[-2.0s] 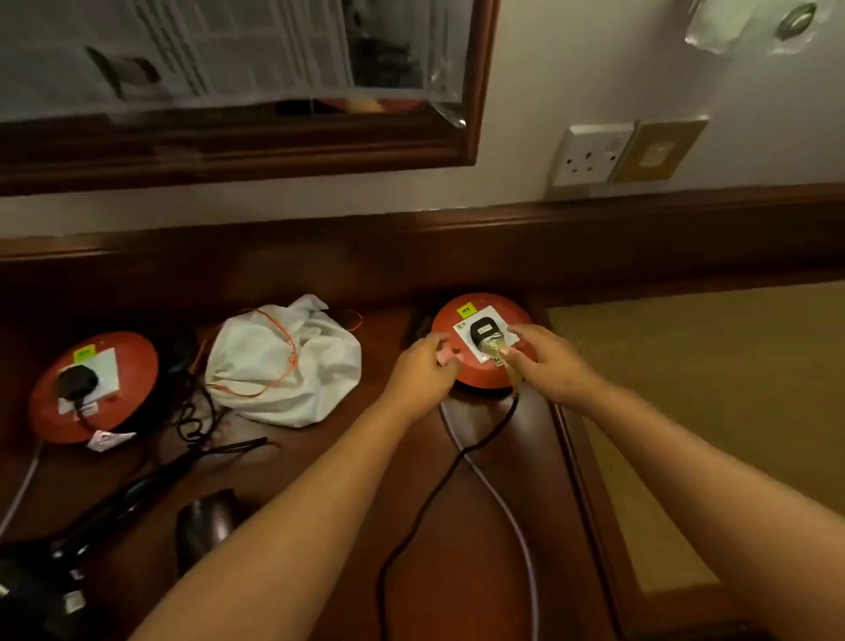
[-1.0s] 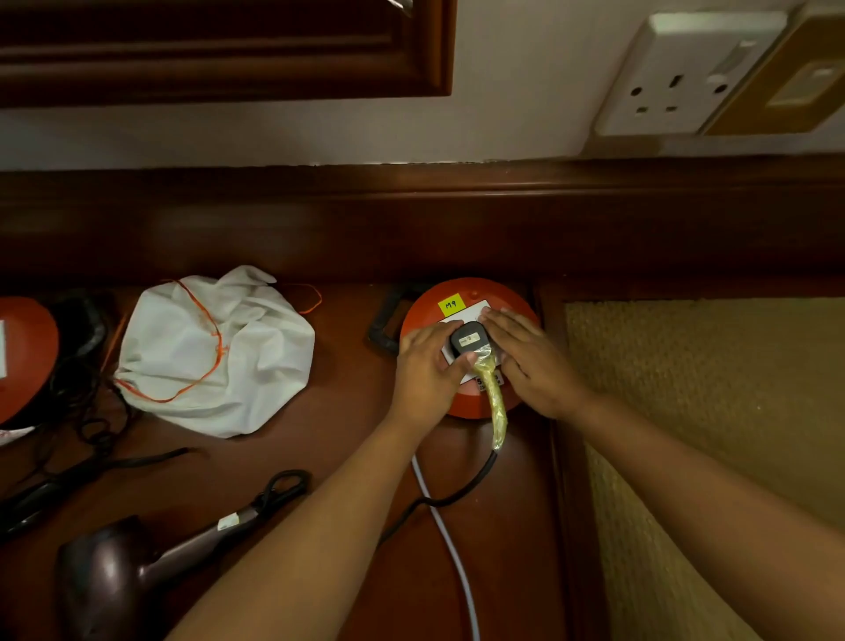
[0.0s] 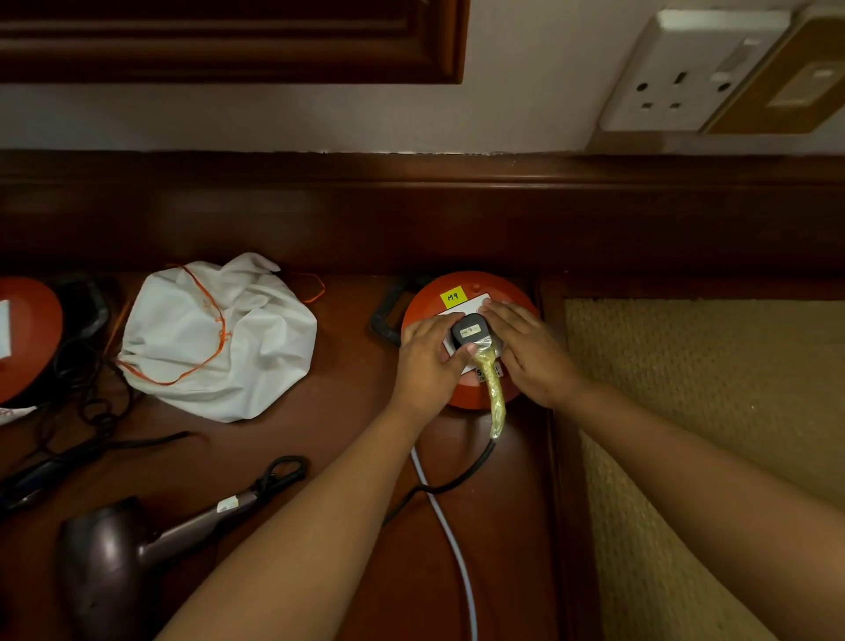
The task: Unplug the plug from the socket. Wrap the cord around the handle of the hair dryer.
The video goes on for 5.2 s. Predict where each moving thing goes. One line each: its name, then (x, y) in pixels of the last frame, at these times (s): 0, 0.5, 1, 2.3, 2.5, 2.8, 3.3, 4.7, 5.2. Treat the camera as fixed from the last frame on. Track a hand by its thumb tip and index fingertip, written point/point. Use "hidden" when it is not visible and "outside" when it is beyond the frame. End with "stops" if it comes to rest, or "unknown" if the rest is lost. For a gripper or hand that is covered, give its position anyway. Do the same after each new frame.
black plug with yellow-taped cord: (471, 330) (471, 334) (472, 344) (464, 340) (464, 340) (464, 341) (469, 337) (352, 543) (302, 584)
left hand: (474, 341)/(458, 315) (464, 346)/(445, 300) (455, 372)/(442, 309) (454, 377)/(440, 312) (454, 377)/(440, 311) (454, 376)/(439, 311) (453, 377)/(440, 311) (191, 556)/(193, 510) (193, 552)/(196, 510)
right hand: (498, 340)/(484, 307) (509, 330)/(488, 295) (466, 356)/(483, 312) (450, 344)/(482, 312) (457, 347)/(482, 314) (458, 343)/(483, 313) (461, 337)/(483, 310) (374, 534)/(388, 501) (313, 587)/(336, 544)

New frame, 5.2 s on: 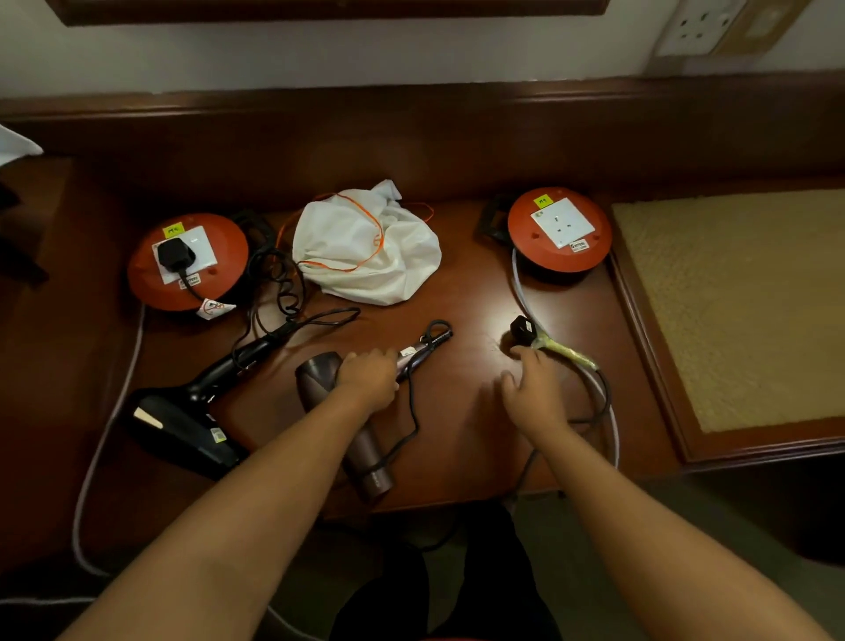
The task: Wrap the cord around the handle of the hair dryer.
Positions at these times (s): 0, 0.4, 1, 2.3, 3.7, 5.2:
metallic purple-brown hair dryer: (338, 394) (302, 369) (312, 265) (275, 190) (193, 105) (201, 73)
left hand: (398, 380)/(390, 356) (388, 357)/(384, 315) (384, 253)/(384, 211) (449, 153)/(381, 198) (432, 127)/(349, 150) (459, 69)/(350, 123)
right hand: (505, 371)/(510, 349) (401, 330)/(419, 340) (467, 219)/(447, 236) (484, 188)/(450, 202) (465, 69)/(455, 91) (485, 148)/(472, 193)

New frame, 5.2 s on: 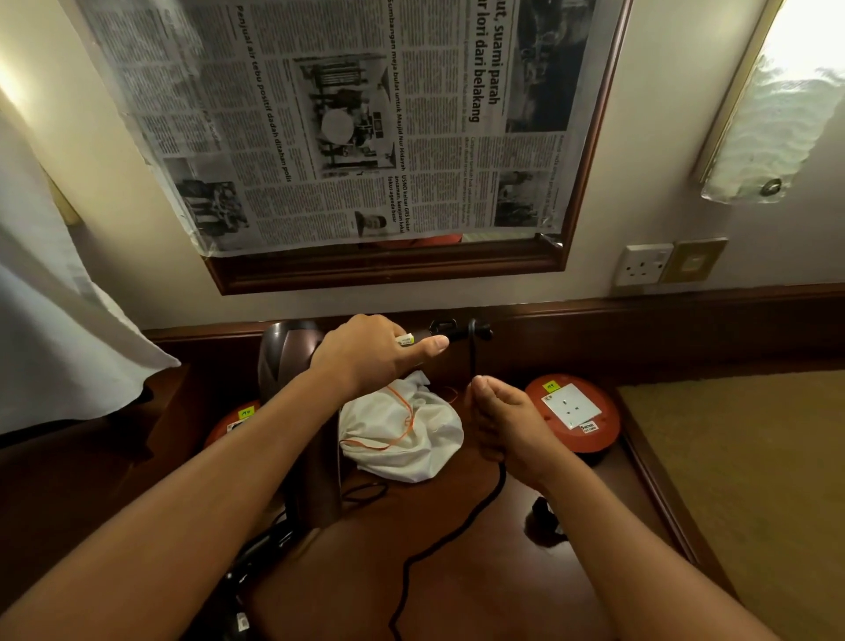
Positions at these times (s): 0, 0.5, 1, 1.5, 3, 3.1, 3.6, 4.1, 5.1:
metallic purple-brown hair dryer: (306, 367) (302, 362) (299, 349) (299, 363) (290, 356) (289, 354) (290, 351) (299, 350) (319, 379)
left hand: (449, 342)/(385, 364) (447, 350)/(387, 365) (447, 357)/(395, 359) (447, 352)/(391, 365) (443, 340)/(379, 357) (443, 337)/(380, 356) (444, 348)/(389, 362) (455, 360)/(401, 361) (461, 348)/(400, 372)
right hand: (474, 377)/(467, 406) (473, 341)/(471, 356) (472, 311)/(467, 307) (467, 317)/(460, 315) (469, 355)/(470, 394) (472, 346)/(471, 382) (482, 323)/(470, 329) (476, 306)/(469, 301) (467, 396)/(451, 396)

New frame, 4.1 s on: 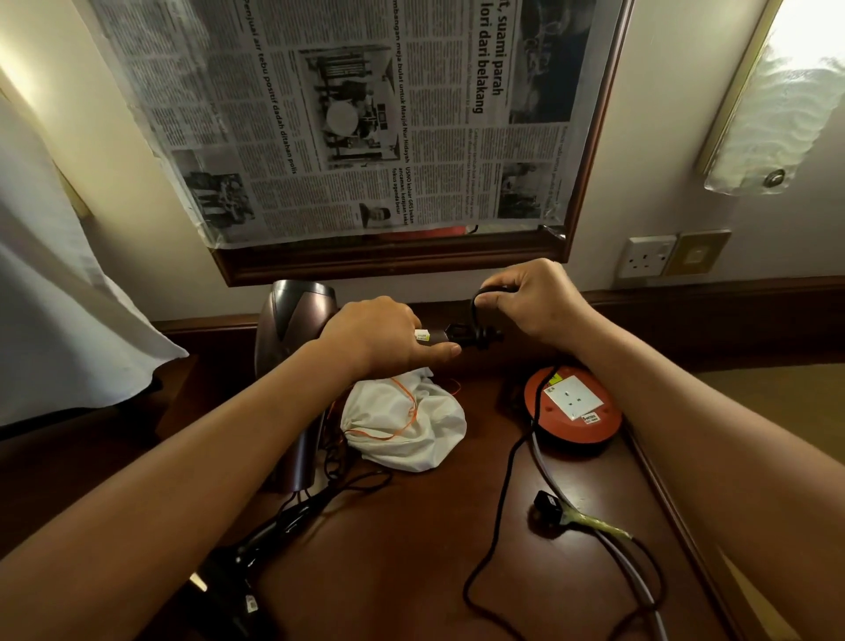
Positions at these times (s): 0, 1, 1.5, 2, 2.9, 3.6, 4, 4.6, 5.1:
metallic purple-brown hair dryer: (306, 338) (326, 366) (320, 339) (299, 333) (321, 349) (323, 353) (312, 361) (308, 364) (293, 357)
left hand: (459, 349)/(406, 350) (465, 336)/(405, 360) (460, 318)/(400, 339) (441, 324)/(388, 342) (462, 348)/(409, 355) (460, 342)/(415, 350) (447, 341)/(405, 355) (449, 344)/(406, 361) (435, 383)/(406, 365)
right hand: (479, 295)/(473, 291) (471, 384)/(454, 384) (478, 351)/(463, 365) (484, 317)/(483, 337) (467, 296)/(468, 296) (482, 324)/(467, 327) (468, 358)/(458, 372) (459, 372)/(440, 391) (487, 361)/(467, 365)

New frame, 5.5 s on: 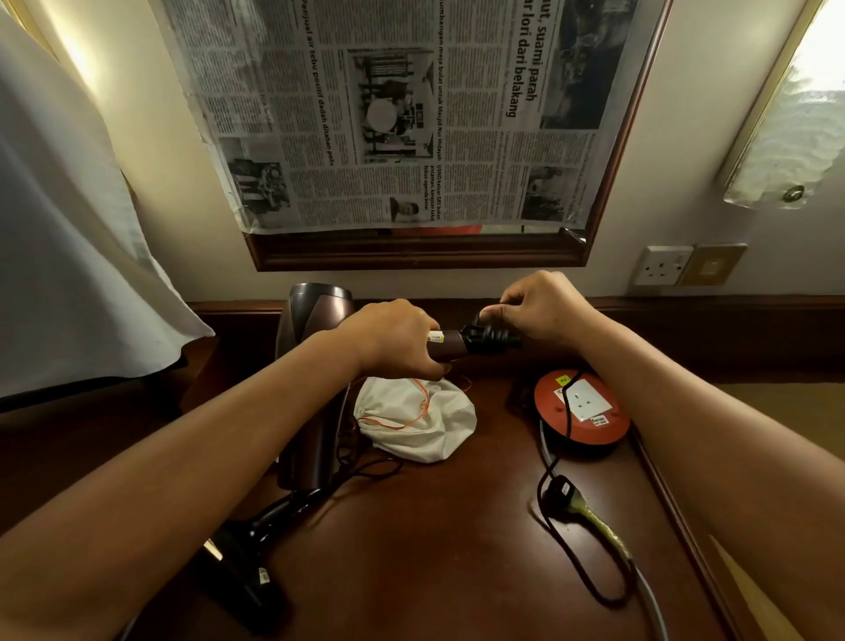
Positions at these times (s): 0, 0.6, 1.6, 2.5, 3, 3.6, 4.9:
metallic purple-brown hair dryer: (325, 333) (328, 342) (347, 340) (347, 330) (347, 331) (350, 335) (354, 348)
left hand: (448, 368)/(431, 353) (444, 365)/(425, 357) (465, 350)/(440, 347) (470, 355)/(448, 350) (469, 371)/(449, 355) (465, 358)/(444, 347) (472, 362)/(451, 353)
right hand: (481, 310)/(497, 320) (480, 300)/(479, 301) (481, 374)/(471, 391) (492, 351)/(479, 368) (491, 315)/(492, 317) (499, 315)/(493, 303) (492, 380)/(476, 387)

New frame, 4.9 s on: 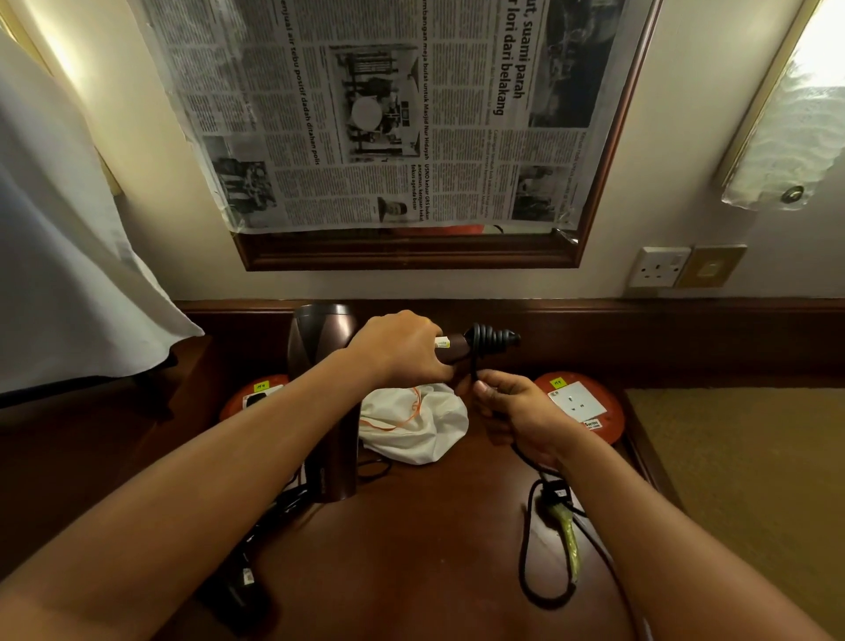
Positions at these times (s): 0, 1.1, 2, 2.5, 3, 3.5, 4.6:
metallic purple-brown hair dryer: (333, 352) (347, 377) (398, 397) (386, 406) (365, 420) (363, 424) (379, 403)
left hand: (454, 367)/(433, 357) (454, 397)/(441, 383) (403, 389)/(362, 337) (394, 405)/(341, 350) (369, 414)/(325, 365) (369, 418)/(323, 373) (376, 388)/(335, 356)
right hand: (474, 385)/(458, 392) (478, 395)/(479, 364) (498, 408)/(500, 371) (492, 419)/(497, 376) (498, 418)/(489, 404) (486, 435)/(472, 457) (506, 434)/(498, 469)

